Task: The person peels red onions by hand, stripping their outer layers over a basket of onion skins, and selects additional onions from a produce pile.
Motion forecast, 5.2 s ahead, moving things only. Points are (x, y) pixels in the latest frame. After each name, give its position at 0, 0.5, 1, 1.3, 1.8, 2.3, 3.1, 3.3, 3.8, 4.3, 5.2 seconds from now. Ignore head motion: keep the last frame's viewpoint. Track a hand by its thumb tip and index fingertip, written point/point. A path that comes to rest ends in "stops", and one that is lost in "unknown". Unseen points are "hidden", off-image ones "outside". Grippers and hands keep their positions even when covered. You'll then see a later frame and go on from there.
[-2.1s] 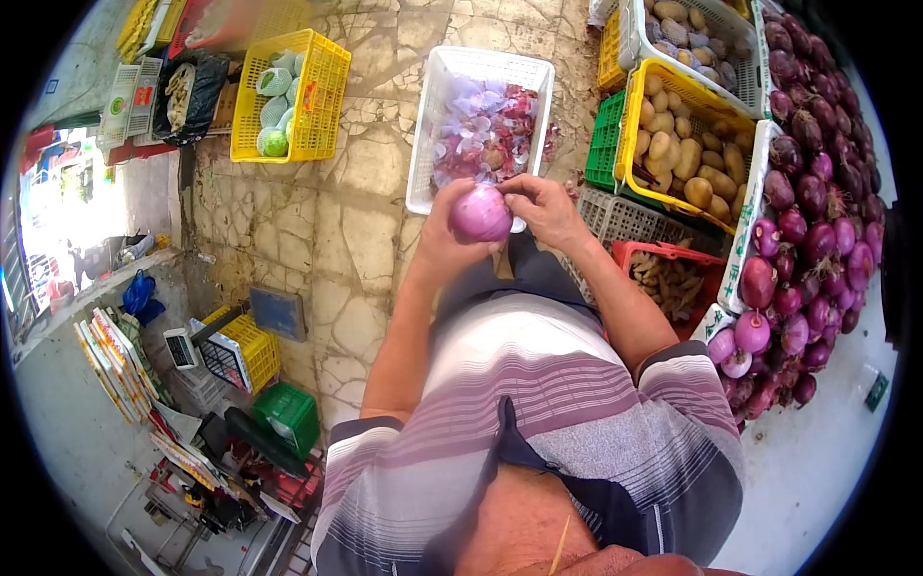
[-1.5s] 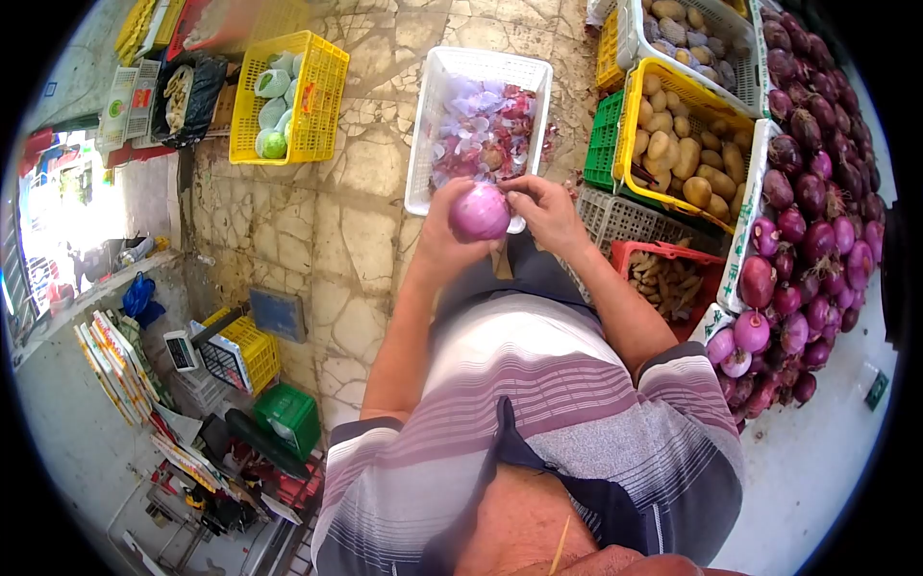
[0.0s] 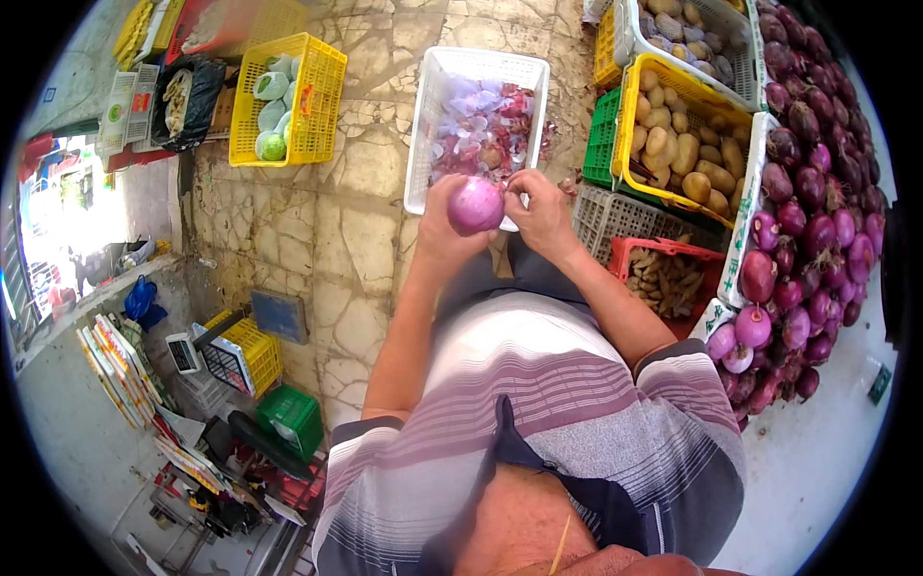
left hand: (490, 230)/(463, 179) (489, 231)/(458, 178) (488, 229)/(456, 175) (485, 229)/(451, 174) (484, 225)/(451, 169) (484, 227)/(452, 170) (471, 231)/(444, 178) (466, 232)/(446, 181) (473, 238)/(455, 186) (475, 243)/(460, 187) (440, 196)/(452, 186)
right hand: (509, 195)/(511, 188) (504, 199)/(505, 191) (502, 193)/(501, 190) (499, 191)/(497, 188) (498, 187)/(495, 183) (498, 189)/(494, 182) (500, 199)/(493, 192) (500, 202)/(494, 192) (495, 208)/(492, 200) (508, 193)/(502, 189) (482, 215)/(477, 185)

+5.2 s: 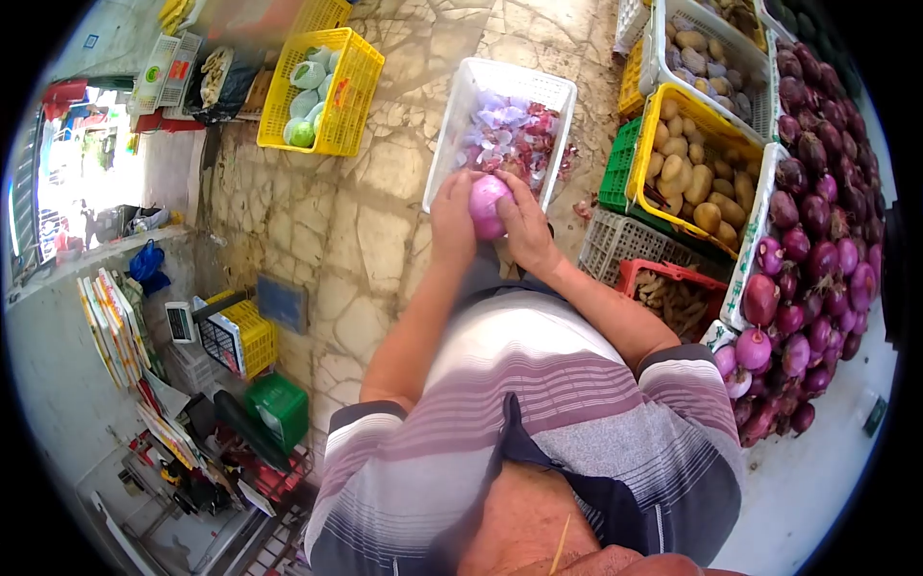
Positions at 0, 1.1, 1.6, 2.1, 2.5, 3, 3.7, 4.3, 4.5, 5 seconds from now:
left hand: (464, 180)/(476, 174) (469, 173)/(484, 165) (482, 174)/(491, 167) (469, 175)/(480, 173) (466, 171)/(480, 170) (461, 169)/(481, 171) (467, 168)/(491, 172) (485, 169)/(501, 176) stops
right hand: (503, 200)/(500, 175) (506, 192)/(504, 167) (520, 181)/(514, 174) (509, 192)/(509, 181) (512, 191)/(507, 183) (515, 191)/(510, 183) (519, 196)/(517, 188) (528, 189)/(525, 190) stops

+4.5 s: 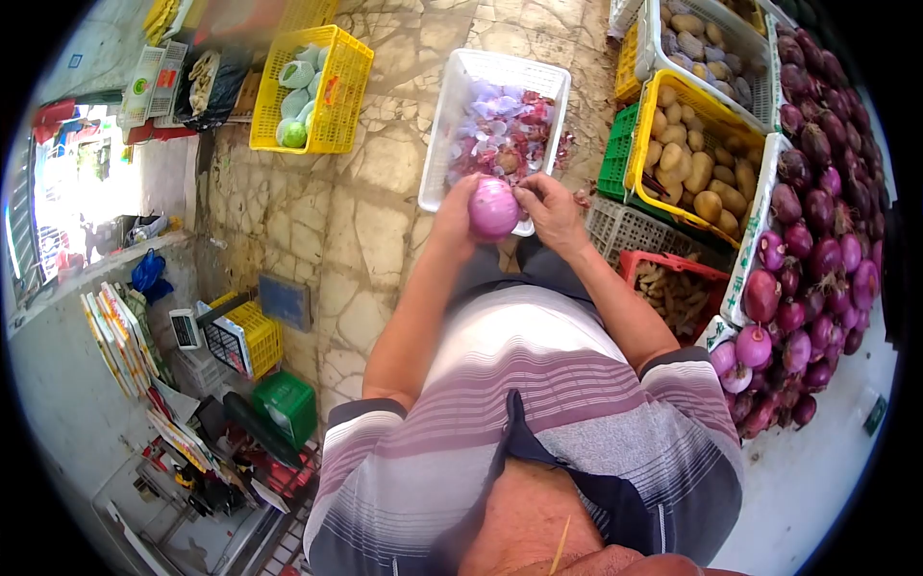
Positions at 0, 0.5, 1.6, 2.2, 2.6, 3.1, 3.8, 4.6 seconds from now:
peeled light purple onion: (493, 207) (494, 209) (496, 204) (530, 196) (496, 185) (524, 199) (714, 337) (721, 358)
left hand: (473, 175)/(491, 181) (477, 176)/(492, 180) (475, 171)/(496, 172) (523, 181)/(535, 169) (463, 160)/(487, 165) (492, 187)/(504, 175) (538, 240)/(532, 249) (620, 296)/(615, 288)
right hand: (518, 192)/(518, 192) (520, 193)/(520, 192) (528, 187)/(526, 178) (560, 184)/(544, 181) (529, 182)/(530, 176) (537, 197)/(525, 184) (730, 375)/(746, 367) (749, 438)/(752, 446)

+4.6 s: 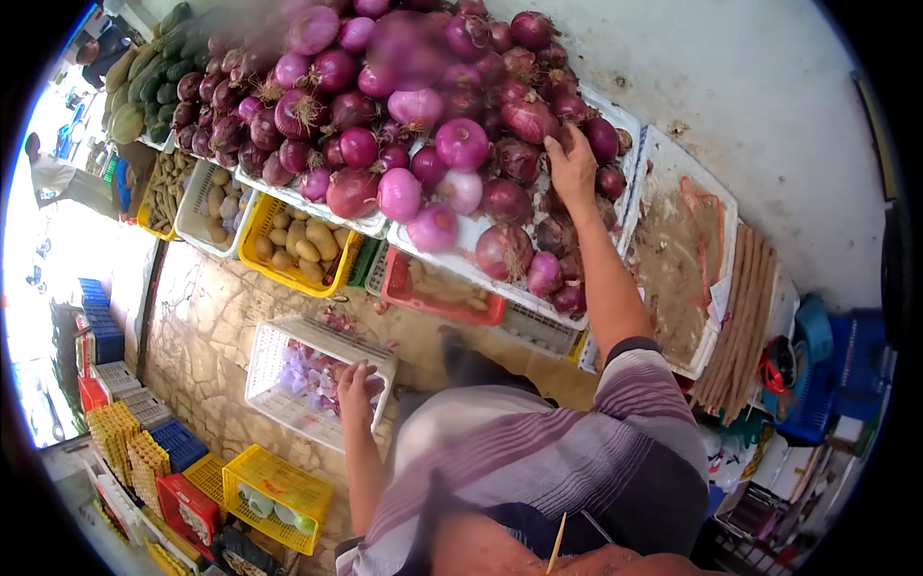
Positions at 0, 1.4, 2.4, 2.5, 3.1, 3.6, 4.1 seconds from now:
large red onion: (529, 118) (388, 275) (294, 412) (291, 419) (286, 436) (282, 444) (273, 457)
left hand: (361, 366)/(365, 362) (381, 291)/(346, 260) (264, 441)/(266, 425) (262, 448)/(265, 432) (257, 473)/(254, 460) (248, 488)/(246, 473) (253, 483)/(247, 477)
right hand: (542, 140)/(564, 122) (371, 250)/(358, 246) (277, 448)/(249, 432) (273, 455)/(246, 441) (267, 466)/(255, 452) (260, 473)/(247, 459) (254, 474)/(250, 468)

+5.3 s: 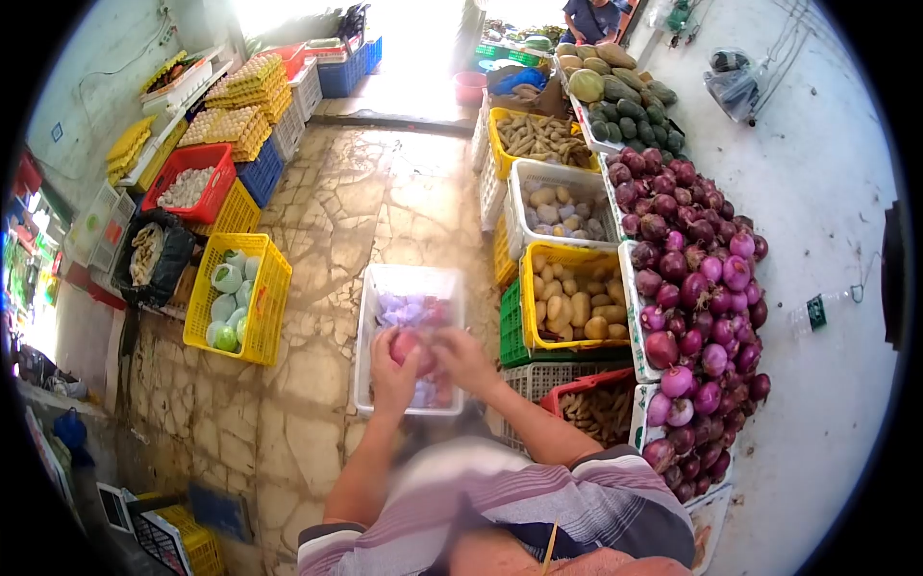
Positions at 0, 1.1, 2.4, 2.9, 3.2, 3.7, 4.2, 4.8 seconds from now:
large red onion: (411, 351) (403, 352) (400, 352) (411, 363) (417, 364) (424, 361) (419, 361) (423, 370)
left hand: (415, 351)/(396, 329) (412, 355)/(390, 332) (406, 353)/(387, 334) (398, 352)/(403, 337) (397, 352)/(406, 339) (429, 361)/(422, 346) (401, 351)/(410, 340) (405, 347)/(411, 347)
right hand: (436, 347)/(434, 339) (427, 352)/(428, 342) (424, 356)/(425, 348) (421, 354)/(413, 334) (432, 343)/(419, 336) (436, 343)/(430, 340) (425, 369)/(425, 339) (428, 379)/(425, 352)

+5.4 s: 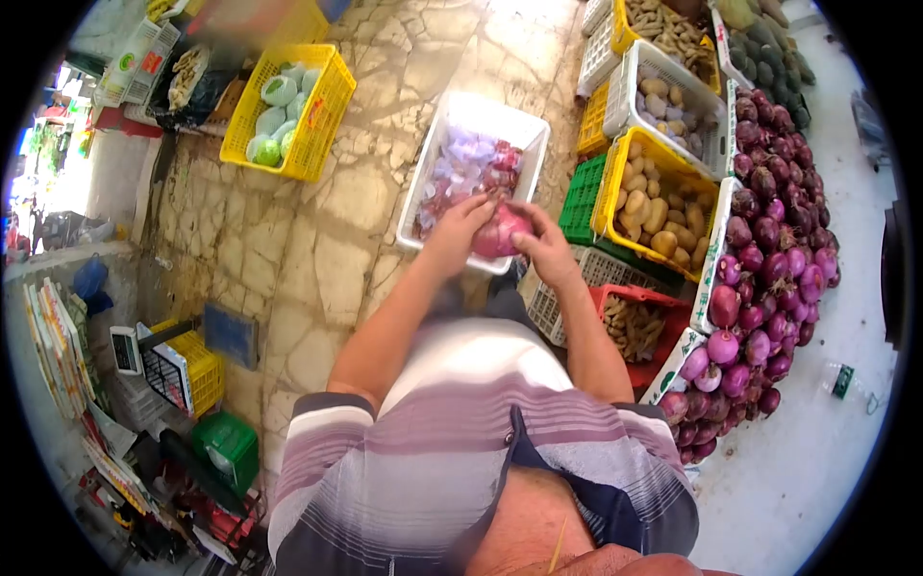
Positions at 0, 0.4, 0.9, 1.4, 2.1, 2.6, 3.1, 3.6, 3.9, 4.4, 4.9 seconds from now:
large red onion: (499, 230) (497, 233) (497, 230) (501, 244) (501, 232) (500, 234) (504, 234) (504, 230) (505, 224) (499, 213) (456, 190)
left hand: (486, 203)/(501, 202) (495, 213)/(498, 206) (501, 211)/(501, 200) (504, 226)/(511, 219) (498, 212)/(495, 198) (506, 220)/(499, 197) (510, 225)/(507, 203) (497, 223)/(501, 197) (499, 225)/(501, 194) (463, 217)/(494, 182) (423, 174)/(448, 166)
right hand: (510, 239)/(509, 205) (512, 217)/(514, 211) (524, 209)/(527, 207) (525, 212)/(528, 212) (525, 204)/(521, 201) (522, 211)/(519, 206) (537, 202)/(534, 206) (553, 196)/(547, 193) (569, 193)/(561, 192) (573, 195)/(567, 186) (555, 208)/(551, 200)

